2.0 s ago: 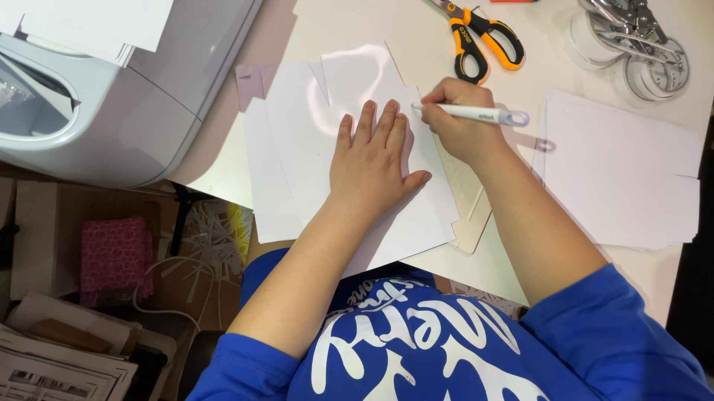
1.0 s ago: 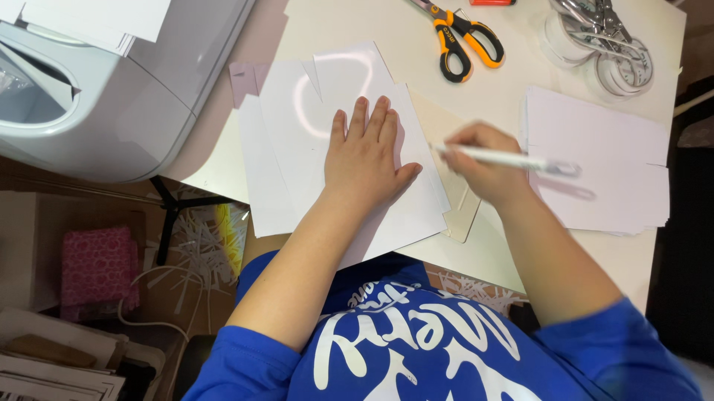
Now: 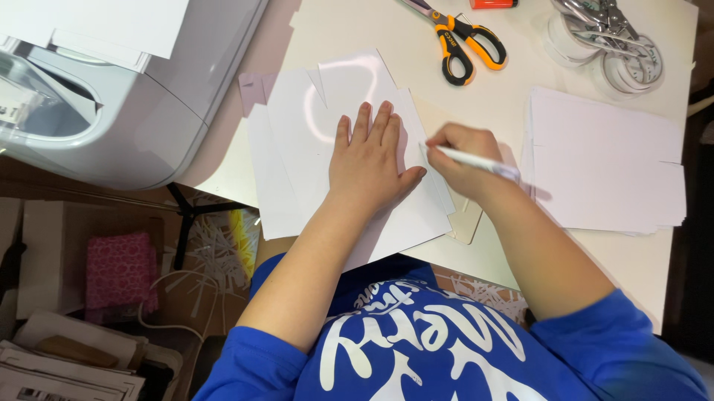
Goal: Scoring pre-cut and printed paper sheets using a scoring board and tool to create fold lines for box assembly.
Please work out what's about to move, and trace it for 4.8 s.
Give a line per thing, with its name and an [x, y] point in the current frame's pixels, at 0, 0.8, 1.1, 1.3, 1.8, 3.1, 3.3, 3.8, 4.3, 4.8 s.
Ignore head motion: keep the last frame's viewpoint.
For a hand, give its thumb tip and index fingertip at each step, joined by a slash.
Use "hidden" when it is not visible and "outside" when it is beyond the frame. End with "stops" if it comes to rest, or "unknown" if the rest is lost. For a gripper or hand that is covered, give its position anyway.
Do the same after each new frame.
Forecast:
white scoring stylus: [473, 160] [480, 152] [483, 154] [490, 150] [492, 147] [474, 147] [476, 146] [487, 146] [504, 142] [524, 145]
glossy box sheet with purple print: [358, 159] [361, 158] [365, 155] [366, 156] [399, 166] [408, 186] [406, 185] [410, 184] [407, 176] [407, 173]
plain white die-cut sheet: [306, 155] [306, 155] [306, 155] [306, 155] [338, 151] [328, 132] [327, 130] [289, 132] [283, 131] [277, 129]
left hand: [423, 168]/[393, 119] [438, 200]/[432, 153] [399, 262]/[435, 198] [395, 255]/[431, 205] [409, 263]/[459, 233] [451, 231]/[439, 179] [417, 195]/[388, 143] [386, 178]/[344, 136] unknown
right hand: [429, 152]/[432, 147] [450, 124]/[449, 112] [454, 127]/[451, 114] [458, 121]/[453, 111] [470, 116]/[471, 114] [471, 137]/[482, 119] [468, 137]/[480, 123] [475, 143]/[498, 129] [498, 132]/[512, 128] [506, 135]/[511, 128]

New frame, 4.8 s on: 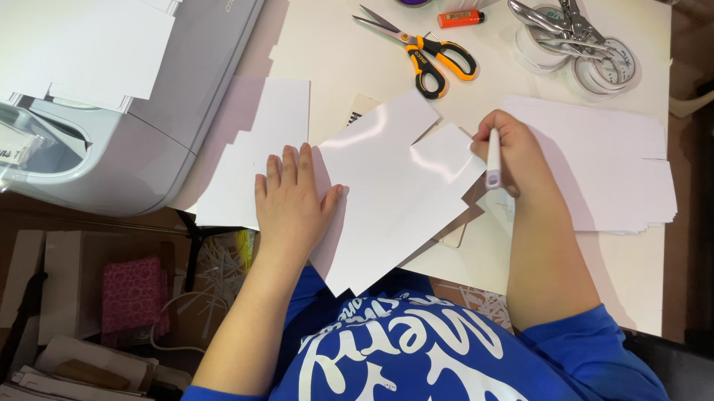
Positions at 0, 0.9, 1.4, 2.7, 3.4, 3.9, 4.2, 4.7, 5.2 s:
white scoring stylus: [493, 154] [460, 175] [476, 158] [508, 130] [507, 131] [494, 135] [492, 136] [508, 133] [480, 143]
glossy box sheet with purple print: [385, 187] [352, 187] [360, 180] [399, 156] [401, 154] [383, 151] [380, 151] [384, 149] [371, 165]
plain white die-cut sheet: [257, 155] [254, 153] [254, 153] [268, 171] [281, 199] [439, 281] [453, 258] [357, 195] [367, 184]
left hand: [339, 186]/[303, 151] [399, 231]/[379, 179] [389, 233]/[381, 182] [274, 233]/[290, 205] [340, 258]/[342, 260] [420, 336]/[402, 329] [418, 320]/[401, 320] [352, 258]/[347, 258] [320, 218]/[330, 201]
right hand: [475, 145]/[479, 139] [441, 167]/[455, 163] [459, 148]/[470, 135] [508, 132]/[510, 128] [494, 130]/[497, 127] [506, 149]/[492, 128] [509, 153]/[490, 128] [492, 129]/[502, 121] [470, 128]/[480, 121]

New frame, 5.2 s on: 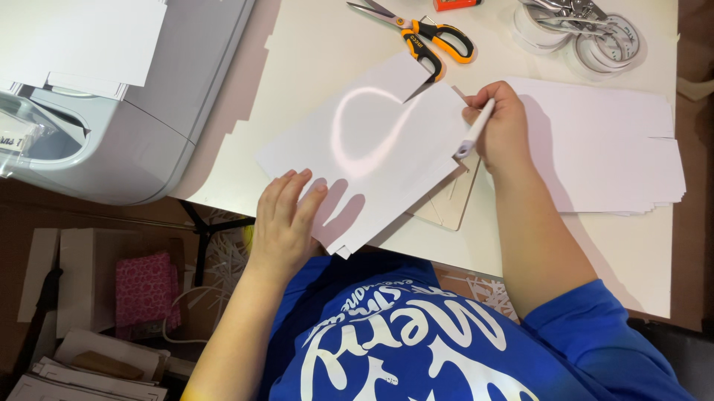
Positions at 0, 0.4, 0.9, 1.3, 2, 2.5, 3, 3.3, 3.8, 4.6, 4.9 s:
white scoring stylus: [476, 126] [442, 131] [435, 185] [433, 183] [419, 187] [419, 200] [414, 196] [402, 204] [404, 207] [427, 181] [508, 164]
glossy box sheet with purple print: [366, 150] [350, 148] [351, 145] [348, 145] [359, 140] [360, 142] [357, 138] [357, 138] [354, 141] [379, 126] [433, 98]
plain white die-cut sheet: [359, 167] [352, 165] [354, 159] [351, 158] [360, 153] [366, 159] [364, 152] [359, 148] [356, 149] [367, 145] [415, 125]
left hand: [314, 202]/[323, 185] [341, 214]/[350, 212] [345, 226]/[351, 210] [359, 226]/[361, 226] [354, 225]/[356, 222] [330, 206]/[336, 200] [332, 208]/[289, 190] [333, 218]/[325, 210] [323, 208]/[330, 204] [366, 180]/[370, 143] [414, 162]/[426, 116]
right hand: [466, 111]/[476, 103] [431, 114]/[440, 107] [412, 187]/[409, 179] [409, 185]/[405, 178] [397, 155]/[409, 166] [395, 167]/[402, 172] [397, 164]/[408, 172] [383, 178]/[395, 179] [381, 204]/[393, 182] [403, 163]/[411, 155] [470, 119]/[481, 110]

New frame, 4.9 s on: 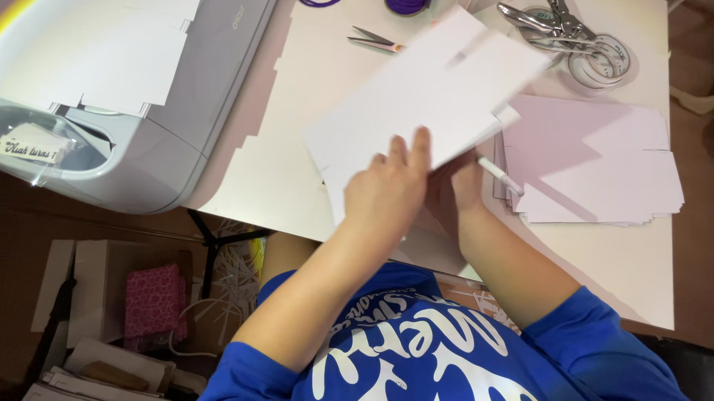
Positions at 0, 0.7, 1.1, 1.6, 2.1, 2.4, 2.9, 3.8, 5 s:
white scoring stylus: [495, 172] [391, 195] [392, 190] [431, 152] [440, 145] [429, 161] [437, 148] [415, 155] [415, 165]
glossy box sheet with purple print: [424, 111] [382, 132] [361, 152] [341, 142] [349, 143] [342, 141] [354, 147] [330, 168] [333, 183]
plain white die-cut sheet: [407, 136] [350, 161] [336, 176] [333, 171] [347, 174] [341, 178] [355, 183] [329, 200] [324, 218]
left hand: [408, 171]/[419, 128] [355, 178]/[345, 156] [333, 182]/[287, 152] [350, 215]/[302, 184] [408, 249]/[388, 211] [420, 222]/[419, 154] [413, 220]/[410, 174] [389, 226]/[384, 187] [378, 250]/[391, 207]
right hand: [458, 130]/[469, 122] [360, 187]/[379, 148] [367, 187]/[367, 159] [406, 130]/[418, 115] [413, 156]/[435, 137] [414, 151]/[429, 142] [438, 134]/[444, 124] [406, 141]/[416, 137] [392, 155]/[405, 145]

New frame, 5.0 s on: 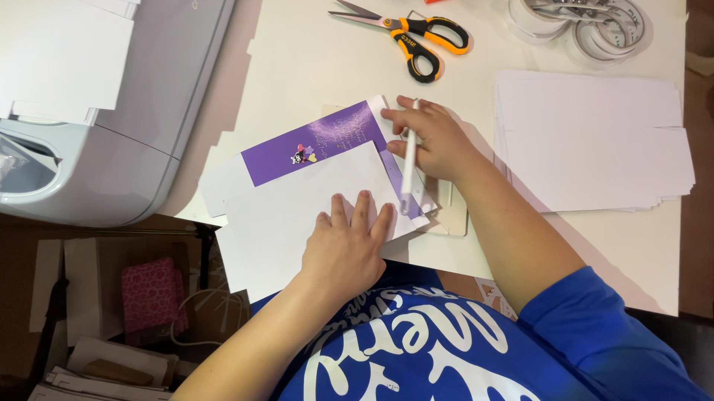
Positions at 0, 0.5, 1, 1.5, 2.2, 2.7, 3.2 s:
white scoring stylus: [409, 157] [428, 120] [404, 139] [411, 136] [403, 131] [415, 142] [408, 147]
glossy box sheet with purple print: [320, 182] [337, 140] [324, 173] [323, 172] [319, 172] [318, 167] [317, 165]
plain white die-cut sheet: [312, 221] [322, 171] [316, 205] [310, 204] stops
cream scoring board: [444, 198] [447, 181] [438, 178] [435, 180] [436, 173] stops
left hand: [372, 253]/[385, 204] [367, 202]/[386, 173] [370, 227]/[384, 199] [367, 224]/[379, 198] [372, 204]/[367, 185] [392, 184]/[377, 141] [394, 180]/[376, 139]
right hand: [383, 146]/[397, 135] [421, 104]/[433, 105] [405, 117]/[413, 120] [409, 118]/[419, 118] [397, 122]/[408, 118] [392, 130]/[412, 123] [389, 132]/[404, 123]

